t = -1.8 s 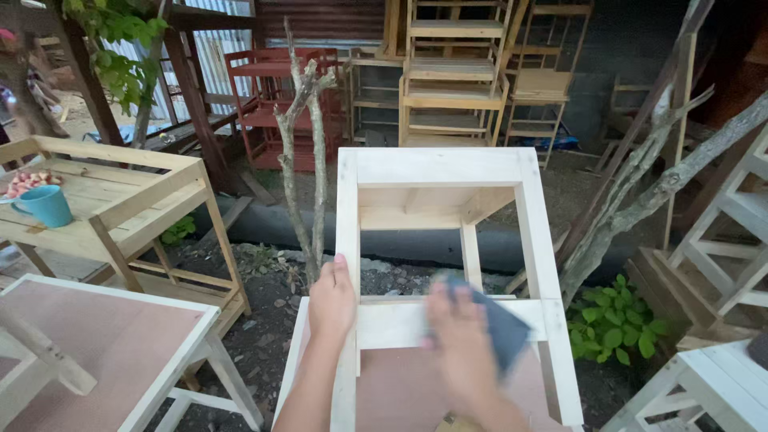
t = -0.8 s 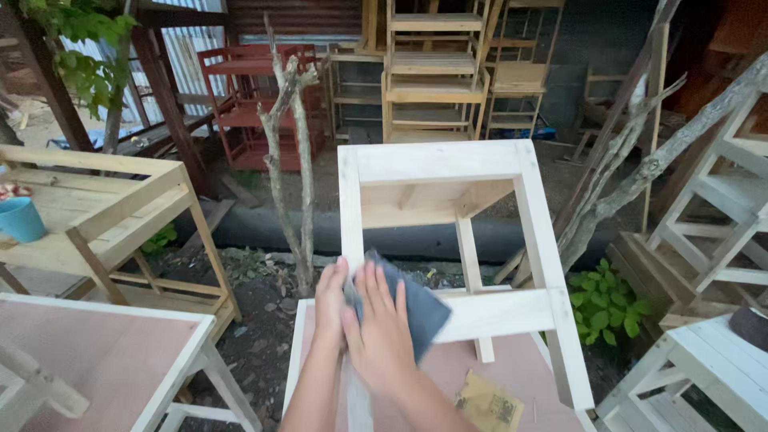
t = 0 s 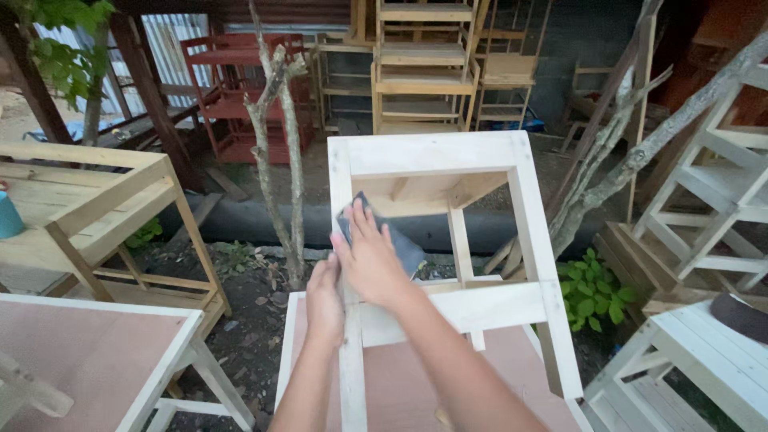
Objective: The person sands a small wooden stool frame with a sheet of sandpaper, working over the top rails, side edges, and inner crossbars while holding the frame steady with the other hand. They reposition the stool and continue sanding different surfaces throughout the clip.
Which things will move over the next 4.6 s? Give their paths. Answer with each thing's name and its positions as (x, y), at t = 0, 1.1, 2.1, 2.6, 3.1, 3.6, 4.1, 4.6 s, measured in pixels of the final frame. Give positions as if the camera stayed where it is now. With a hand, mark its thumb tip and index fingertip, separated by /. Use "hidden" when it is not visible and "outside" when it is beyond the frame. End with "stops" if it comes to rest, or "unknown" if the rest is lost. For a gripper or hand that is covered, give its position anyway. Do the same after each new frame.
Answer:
small whitewashed wooden stool: (442, 242) (435, 229) (422, 228) (420, 228) (414, 224) (408, 221) stops
dark blue-grey sandpaper sheet: (379, 238) (514, 296) (497, 289) (512, 276) (512, 304) (537, 352) (527, 331) (524, 346)
left hand: (331, 254)/(349, 262) (362, 259)/(340, 262) (350, 261)/(327, 269) (347, 264)/(311, 238) (438, 259)/(420, 262) (425, 256)/(412, 260) (421, 258)/(408, 261) (422, 266)/(410, 268)
right hand: (344, 237)/(358, 207) (465, 308)/(472, 260) (479, 299)/(480, 255) (523, 313)/(524, 259) (525, 342)/(521, 292) (514, 369)/(512, 317) (522, 348)/(532, 312) (514, 318)/(531, 281)

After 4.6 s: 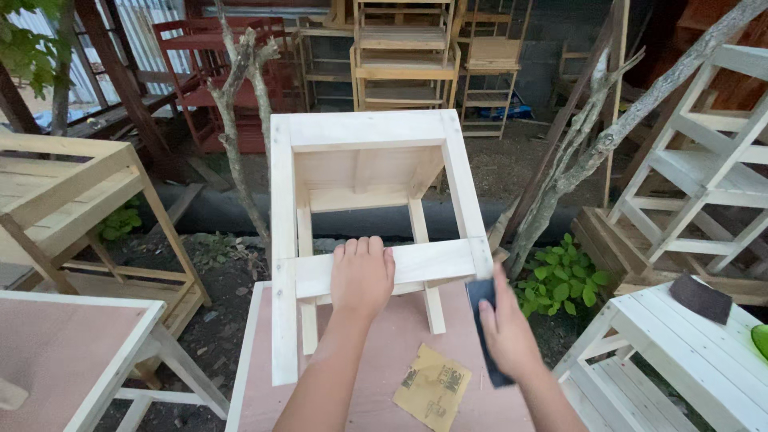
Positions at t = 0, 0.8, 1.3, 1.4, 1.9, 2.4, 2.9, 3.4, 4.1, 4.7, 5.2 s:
dark blue-grey sandpaper sheet: (490, 330) (488, 334) (490, 342) (492, 355) (490, 349) (483, 334) (479, 335) (479, 330) (486, 351) (479, 333) (485, 344)
left hand: (389, 252)/(377, 255) (388, 255)/(377, 257) (382, 254)/(371, 257) (383, 255)/(371, 257) (377, 254)/(367, 260) (373, 250)/(364, 259) stops
right hand: (481, 302)/(498, 267) (477, 303)/(494, 281) (474, 297)/(487, 269) (473, 297)/(487, 266) (472, 304)/(484, 276) (468, 297)/(479, 273) (467, 305)/(480, 281) (466, 294)/(492, 264) (469, 306)/(502, 267) (464, 296)/(496, 259) (467, 302)/(496, 263)

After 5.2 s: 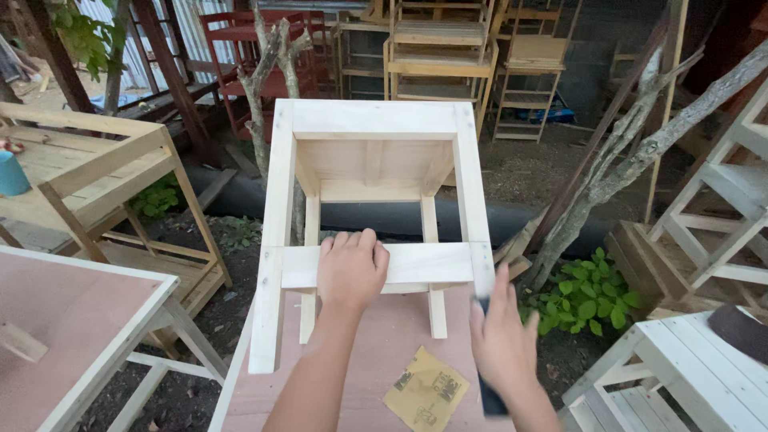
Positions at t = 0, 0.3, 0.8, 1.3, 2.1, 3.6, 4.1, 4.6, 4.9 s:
small whitewashed wooden stool: (376, 209) (377, 209) (371, 210) (369, 212) (373, 215) (359, 235) (360, 236) (367, 235) (373, 237)
dark blue-grey sandpaper sheet: (491, 355) (493, 349) (495, 333) (496, 352) (493, 345) (473, 302) (480, 310) (488, 290) (500, 291)
left hand: (378, 245)/(370, 251) (381, 243)/(373, 249) (378, 246)/(372, 252) (378, 252)/(370, 258) (379, 256)/(373, 260) (364, 271)/(355, 282) (367, 272)/(359, 281) (386, 270)/(369, 285) (358, 270)/(336, 296)
right hand: (475, 309)/(511, 271) (479, 310)/(516, 271) (480, 295)/(510, 260) (479, 306)/(510, 269) (480, 308)/(512, 271) (457, 246)/(479, 228) (427, 310)/(460, 253) (448, 321)/(432, 261) (456, 305)/(438, 265)

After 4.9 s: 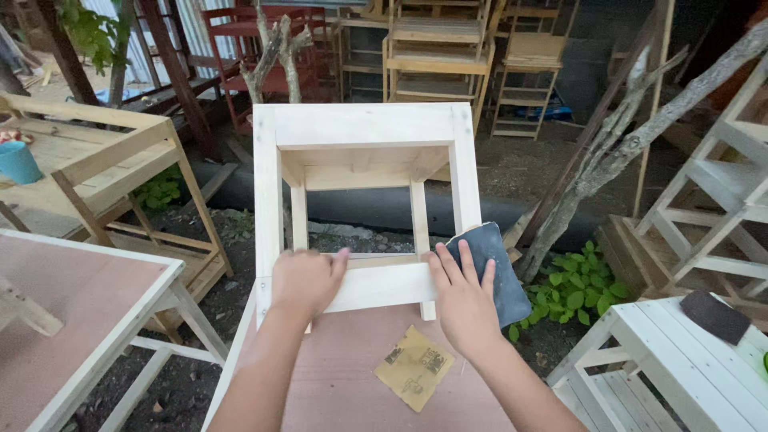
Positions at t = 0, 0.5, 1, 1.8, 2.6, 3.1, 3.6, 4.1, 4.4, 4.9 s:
small whitewashed wooden stool: (368, 224) (378, 224) (383, 228) (391, 239) (404, 246) (407, 247) (411, 245) (404, 245) (406, 245) (409, 249)
dark blue-grey sandpaper sheet: (487, 276) (446, 273) (439, 290) (454, 296) (472, 309) (480, 328) (408, 338) (432, 324) (409, 318) (403, 337)
left hand: (353, 255)/(333, 280) (349, 257)/(335, 276) (356, 271)/(347, 267) (311, 241)/(290, 245) (321, 249)/(304, 256) (333, 253)/(321, 258) stops
right hand: (445, 290)/(430, 251) (413, 311)/(405, 259) (428, 301)/(430, 265) (414, 322)/(403, 267) (427, 315)/(421, 276) (426, 319)/(434, 302) (386, 330)/(398, 294) (410, 327)/(410, 283) (376, 325)/(364, 281) (349, 322)/(353, 287)

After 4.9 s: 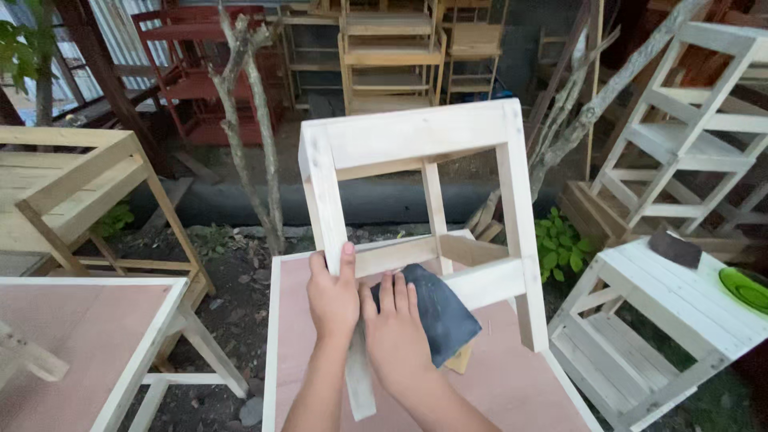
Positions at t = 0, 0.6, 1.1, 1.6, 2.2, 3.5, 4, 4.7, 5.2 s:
small whitewashed wooden stool: (420, 230) (419, 227) (417, 231) (412, 229) (402, 230) (401, 228) (399, 225) (396, 230) (408, 233)
dark blue-grey sandpaper sheet: (425, 313) (429, 308) (493, 284) (491, 283) (476, 274) (472, 279) (464, 268) (460, 274) (463, 278)
left hand: (348, 245)/(336, 253) (347, 244)/(335, 253) (351, 245)/(332, 257) (344, 243)/(325, 254) (336, 238)/(318, 249) (327, 239)/(310, 251) (323, 239)/(308, 252) (320, 247)/(305, 264) (328, 244)/(310, 256)
right hand: (371, 309)/(369, 275) (383, 306)/(374, 277) (457, 298)/(431, 270) (468, 316)/(459, 258) (444, 323)/(443, 250) (477, 283)/(439, 257) (476, 275)/(442, 257) (469, 284)/(437, 260) (469, 279)/(453, 250)

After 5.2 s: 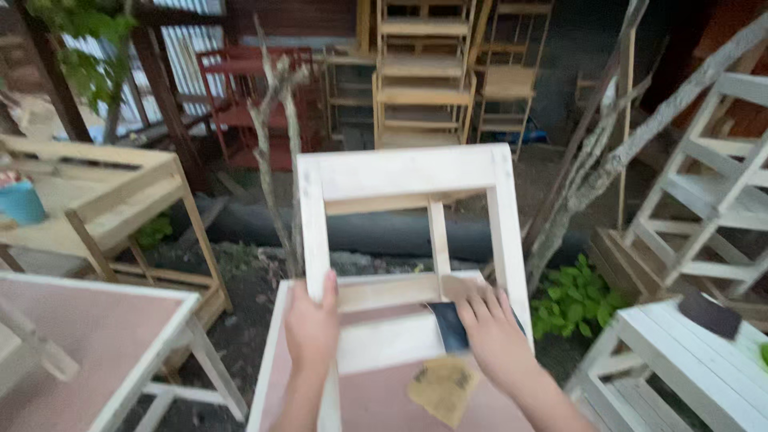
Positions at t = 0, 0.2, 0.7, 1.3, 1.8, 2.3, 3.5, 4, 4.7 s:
small whitewashed wooden stool: (414, 270) (414, 269) (414, 261) (420, 254) (429, 256) (423, 254) (415, 260) stops
dark blue-grey sandpaper sheet: (470, 323) (470, 320) (468, 318) (397, 322) (397, 329) (384, 319) (455, 310) (465, 305) (389, 324)
left hand: (333, 275)/(316, 285) (332, 278)/(315, 289) (334, 264)/(319, 276) (336, 260)/(323, 275) (342, 258)/(328, 273) (338, 259)/(325, 275) stops
right hand: (476, 324)/(461, 291) (476, 328)/(465, 310) (480, 325)/(456, 285) (386, 333)/(367, 299) (381, 336)/(357, 300) (380, 334)/(362, 297) (444, 314)/(426, 295) (438, 319)/(420, 293) (402, 333)/(377, 300)

